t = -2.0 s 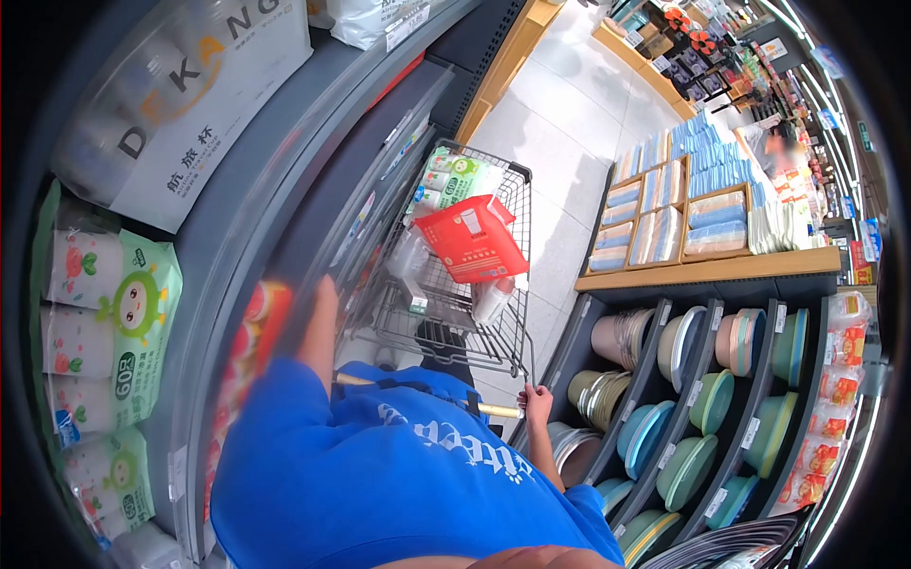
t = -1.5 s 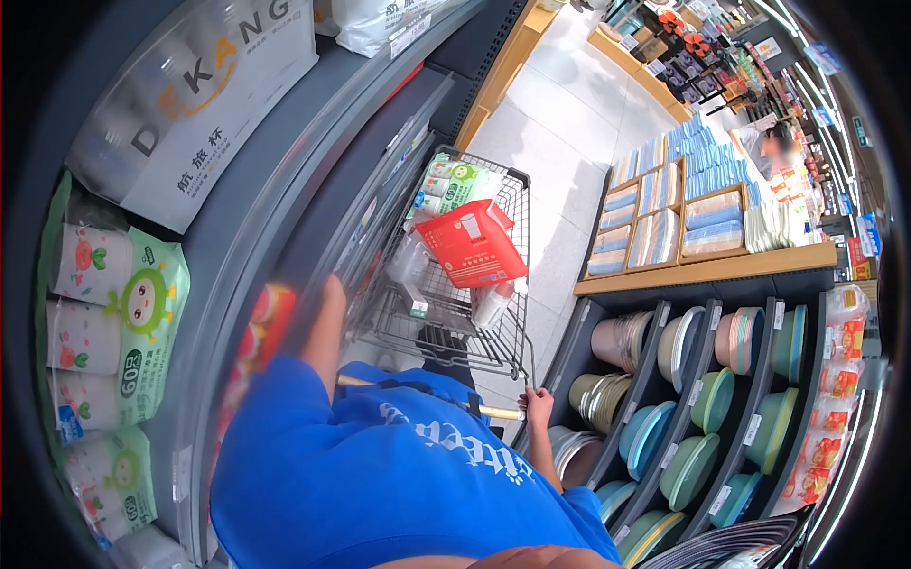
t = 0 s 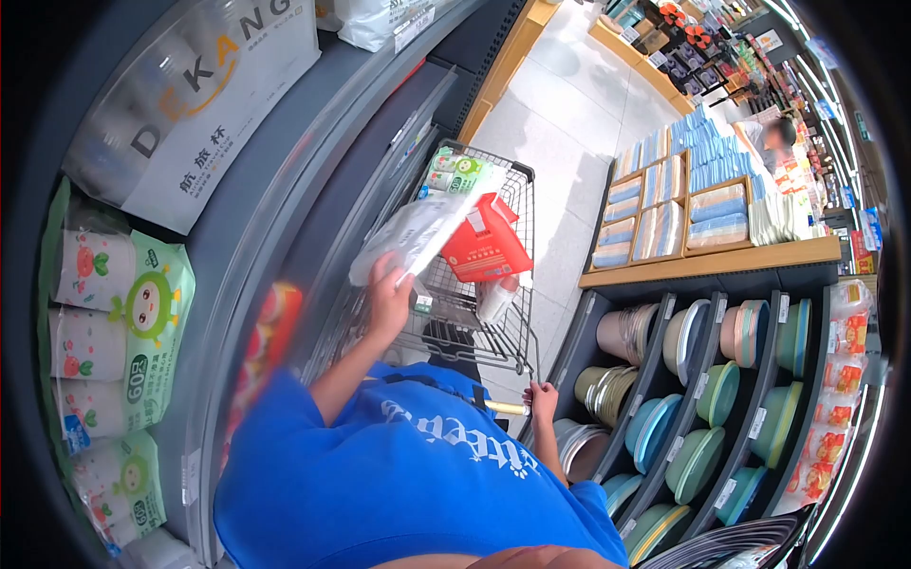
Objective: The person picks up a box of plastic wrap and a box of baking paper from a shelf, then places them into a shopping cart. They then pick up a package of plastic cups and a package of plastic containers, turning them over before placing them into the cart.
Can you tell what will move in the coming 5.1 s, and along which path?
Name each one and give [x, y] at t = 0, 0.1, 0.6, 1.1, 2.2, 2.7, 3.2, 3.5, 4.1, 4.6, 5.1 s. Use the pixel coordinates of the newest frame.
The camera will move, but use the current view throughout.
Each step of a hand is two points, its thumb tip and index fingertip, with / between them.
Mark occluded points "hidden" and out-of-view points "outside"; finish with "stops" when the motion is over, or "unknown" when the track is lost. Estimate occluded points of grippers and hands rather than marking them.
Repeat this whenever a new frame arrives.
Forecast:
clear pack of plastic cups: [410, 239] [434, 245] [452, 318] [513, 263] [525, 218] [541, 229] stops
left hand: [412, 279]/[407, 278] [424, 285]/[419, 283] [472, 356]/[476, 347] [402, 201]/[427, 198] [381, 276]/[406, 248] [400, 282]/[394, 252] [382, 270]/[384, 258] [382, 267]/[382, 261] stops
right hand: [533, 382]/[535, 389] [533, 382]/[535, 390] [533, 382]/[534, 390] [534, 382]/[534, 388] [573, 316]/[570, 288] [581, 340]/[596, 294] [571, 335]/[591, 290] stops

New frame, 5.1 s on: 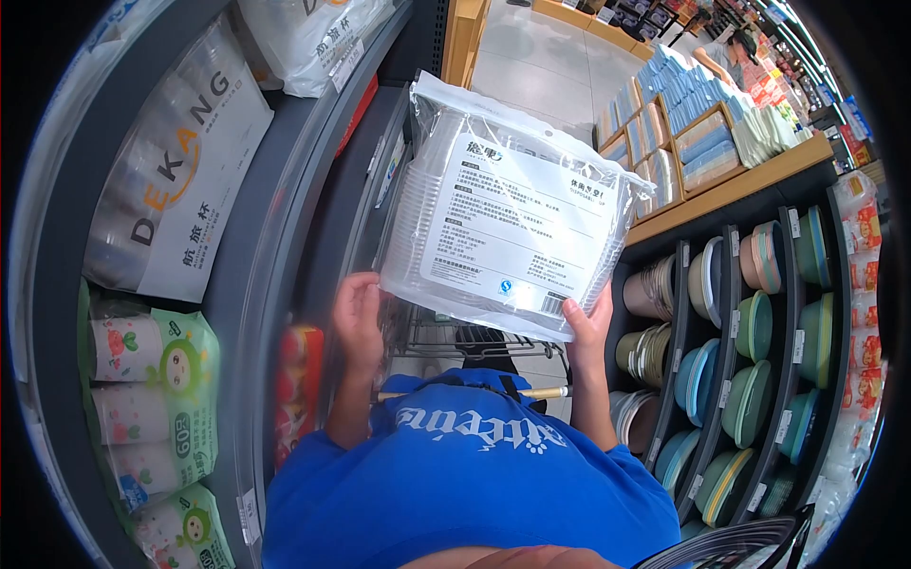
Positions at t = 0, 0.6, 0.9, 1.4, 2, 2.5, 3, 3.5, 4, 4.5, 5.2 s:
clear pack of plastic cups: [511, 212] [511, 212] [511, 213] [512, 214] [513, 216] [511, 217] [507, 215] [505, 214] [502, 215] [503, 215] [487, 246]
left hand: [374, 287]/[376, 279] [380, 287]/[379, 279] [377, 285]/[381, 283] [376, 287]/[380, 282] [378, 293]/[380, 285] [376, 293]/[378, 287] [366, 294]/[375, 287] [372, 294]/[378, 286] [371, 294]/[377, 286] [372, 293]/[378, 287] [411, 302]/[410, 286]
right hand: [567, 300]/[584, 257] [569, 299]/[585, 257] [567, 300]/[585, 257] [570, 299]/[586, 257] [570, 304]/[587, 259] [571, 303]/[586, 262] [568, 302]/[583, 260] [568, 300]/[580, 261] [567, 301]/[579, 261] [567, 300]/[580, 260] [527, 309]/[562, 263]

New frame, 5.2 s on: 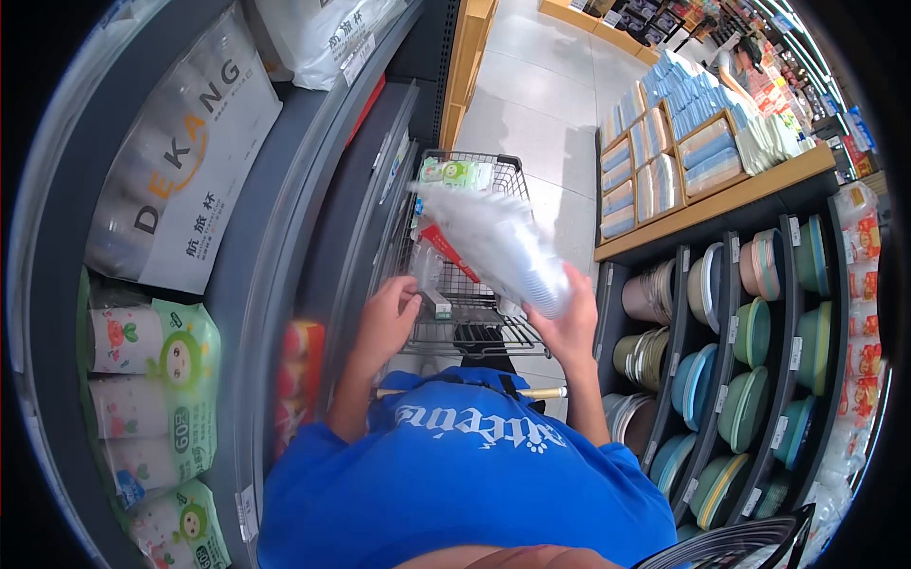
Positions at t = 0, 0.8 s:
clear pack of plastic cups: [495, 245] [461, 308]
left hand: [416, 298]/[415, 283] [462, 376]/[463, 349]
right hand: [531, 309]/[568, 264] [495, 337]/[501, 331]

